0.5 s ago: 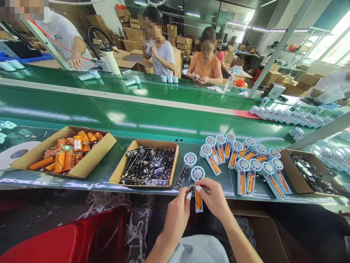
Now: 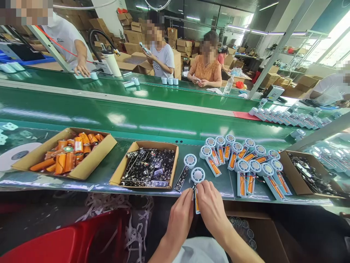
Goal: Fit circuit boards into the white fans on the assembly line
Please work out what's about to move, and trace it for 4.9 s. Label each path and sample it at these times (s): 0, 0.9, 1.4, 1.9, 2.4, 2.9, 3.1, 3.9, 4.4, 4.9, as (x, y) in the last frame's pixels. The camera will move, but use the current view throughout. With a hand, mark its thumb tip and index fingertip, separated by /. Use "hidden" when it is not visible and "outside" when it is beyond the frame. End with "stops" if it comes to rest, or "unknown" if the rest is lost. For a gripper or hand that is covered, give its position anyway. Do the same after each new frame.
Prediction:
black circuit board: (193, 193) (205, 203) (215, 205) (203, 188) (201, 194) (202, 195) (205, 199) (207, 196) (201, 202) (201, 200)
left hand: (188, 199)/(195, 190) (193, 191)/(199, 190) (206, 191)/(205, 185) (196, 187)/(196, 181) (191, 188)/(196, 182) (195, 190)/(196, 181) (195, 191)/(197, 182) (198, 189)/(197, 178) (197, 187)/(196, 177) (196, 185)/(196, 177)
right hand: (203, 191)/(196, 195) (201, 185)/(199, 185) (210, 189)/(208, 188) (210, 189)/(207, 194) (198, 195)/(208, 213) (202, 197)/(202, 205) (204, 207)/(201, 191) (205, 196)/(203, 184) (206, 213)/(200, 184) (206, 209)/(205, 182)

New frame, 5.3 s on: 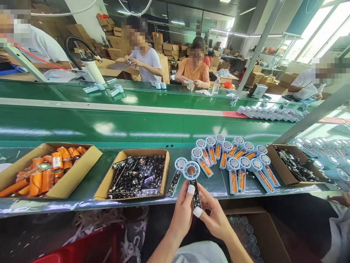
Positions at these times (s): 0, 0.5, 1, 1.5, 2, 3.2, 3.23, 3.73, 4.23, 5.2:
white handheld fan: (193, 183) (199, 178) (198, 175) (197, 174) (197, 175) (196, 174) (196, 174) (196, 175) (196, 175) (188, 122)
white handheld fan: (177, 174) (179, 173) (179, 173) (179, 172) (179, 172) (179, 176) (179, 176) (179, 176) (179, 176) (180, 123)
black circuit board: (196, 198) (201, 186) (201, 184) (199, 181) (199, 182) (198, 181) (198, 181) (198, 181) (198, 178) hidden
left hand: (192, 184)/(193, 177) (179, 187)/(178, 177) (178, 193)/(178, 180) (177, 192)/(179, 180) (179, 189)/(180, 173) (179, 194)/(181, 178) (179, 194)/(181, 178) (179, 194)/(181, 178) (180, 191)/(182, 179) (151, 168)/(146, 162)
right hand: (196, 207)/(196, 183) (201, 196)/(201, 179) (206, 196)/(200, 180) (205, 195)/(199, 184) (205, 196)/(198, 178) (205, 193)/(197, 179) (205, 193)/(197, 179) (205, 192)/(197, 178) (194, 194)/(194, 178) (183, 129)/(186, 125)

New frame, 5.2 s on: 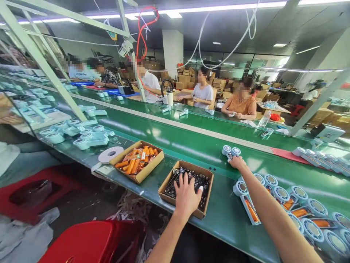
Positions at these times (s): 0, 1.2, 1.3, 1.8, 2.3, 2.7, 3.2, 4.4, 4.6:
white handheld fan: (237, 155) (255, 162) stops
white handheld fan: (228, 153) (248, 160) stops
white handheld fan: (246, 200) (227, 208) (227, 209) (227, 209) (227, 208) (228, 214) (229, 217) (226, 223) (227, 222)
white handheld fan: (253, 190) (253, 190) (253, 190) (245, 200) (245, 204) stops
black circuit board: hidden (189, 167) (187, 164) (211, 201) (213, 216) (223, 219) (224, 225) (210, 222) (212, 222)
cardboard box of circuit boards: (187, 188) (179, 180) (179, 181) (176, 179) stops
left hand: (198, 188)/(193, 180) (191, 168)/(190, 170) (189, 163)/(188, 165) (210, 198)/(208, 196) (221, 215)/(220, 213) (226, 217)/(228, 215) (224, 225)/(229, 226) (223, 222)/(222, 226) (224, 224)/(224, 228)
right hand: (228, 158)/(231, 156) (232, 227)/(236, 208) (243, 219)/(248, 203) (247, 224)/(245, 206) (234, 211)/(228, 212) (238, 210)/(234, 207) (242, 217)/(235, 212) (227, 226)/(222, 225) (228, 226)/(223, 226)

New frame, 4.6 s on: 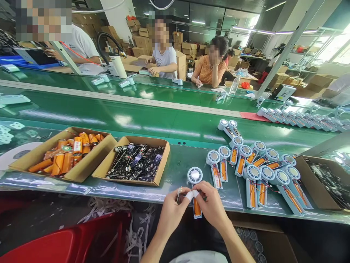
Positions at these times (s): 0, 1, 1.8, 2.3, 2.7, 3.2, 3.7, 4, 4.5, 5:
white handheld fan: (196, 189) (194, 190) (193, 191) (193, 190) (193, 187) (189, 190) stops
left hand: (191, 192)/(193, 195) (185, 200)/(188, 200) (181, 202)/(188, 204) (180, 200)/(187, 206) (178, 197)/(186, 194) (177, 199)/(180, 191) (175, 198)/(182, 198) (181, 197)/(186, 194) (179, 197)/(179, 187) (179, 200)/(185, 191)
right hand: (197, 192)/(191, 194) (196, 194)/(187, 193) (193, 195)/(187, 199) (194, 194)/(186, 196) (205, 192)/(198, 185) (199, 188)/(191, 187) (186, 195)/(181, 196) (188, 196)/(184, 195) (189, 191)/(183, 194) (191, 192)/(187, 199)

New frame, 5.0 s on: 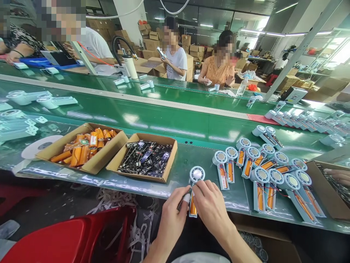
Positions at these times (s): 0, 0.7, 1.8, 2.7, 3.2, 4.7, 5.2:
black circuit board: (184, 197) (189, 189) (188, 191) (191, 196) (190, 195) (207, 216) (207, 204)
left hand: (186, 197)/(192, 189) (185, 193)/(191, 186) (181, 198)/(189, 185) (186, 199)/(191, 190) (185, 200)/(191, 191) (187, 186)/(202, 191) (193, 197)/(193, 184)
right hand: (198, 190)/(194, 197) (201, 189)/(193, 186) (195, 190)/(193, 184) (198, 189)/(191, 189) (196, 191)/(190, 193) (201, 201)/(197, 200) (201, 205)/(201, 190)

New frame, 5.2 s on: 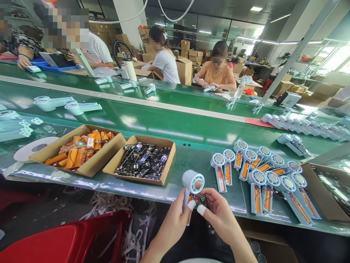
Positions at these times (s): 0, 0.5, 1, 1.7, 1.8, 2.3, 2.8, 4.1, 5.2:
white handheld fan: (191, 194) (191, 198) (193, 201) (193, 195) (193, 194) (191, 191) (190, 185) (194, 178) (194, 178)
white handheld fan: (219, 170) (219, 170) (219, 170) (219, 170) (219, 170) (219, 170) (219, 170) (219, 170) (219, 188)
black circuit board: (205, 206) (199, 218) (198, 207) (200, 209) (200, 207) (194, 208) (193, 199) (195, 186) (195, 187)
left hand: (191, 199)/(191, 187) (188, 199)/(192, 193) (190, 198)/(198, 192) (190, 198)/(192, 188) (191, 198)/(191, 185) (191, 192)/(191, 186) (190, 186)/(191, 182) (163, 165)/(167, 169) (206, 199)/(214, 198)
right hand: (199, 207)/(199, 192) (201, 223)/(199, 222) (195, 206)/(202, 219) (204, 216)/(200, 195) (203, 214)/(200, 192) (191, 226)/(192, 190) (193, 209)/(194, 186) (196, 197)/(197, 181) (226, 200)/(222, 201)

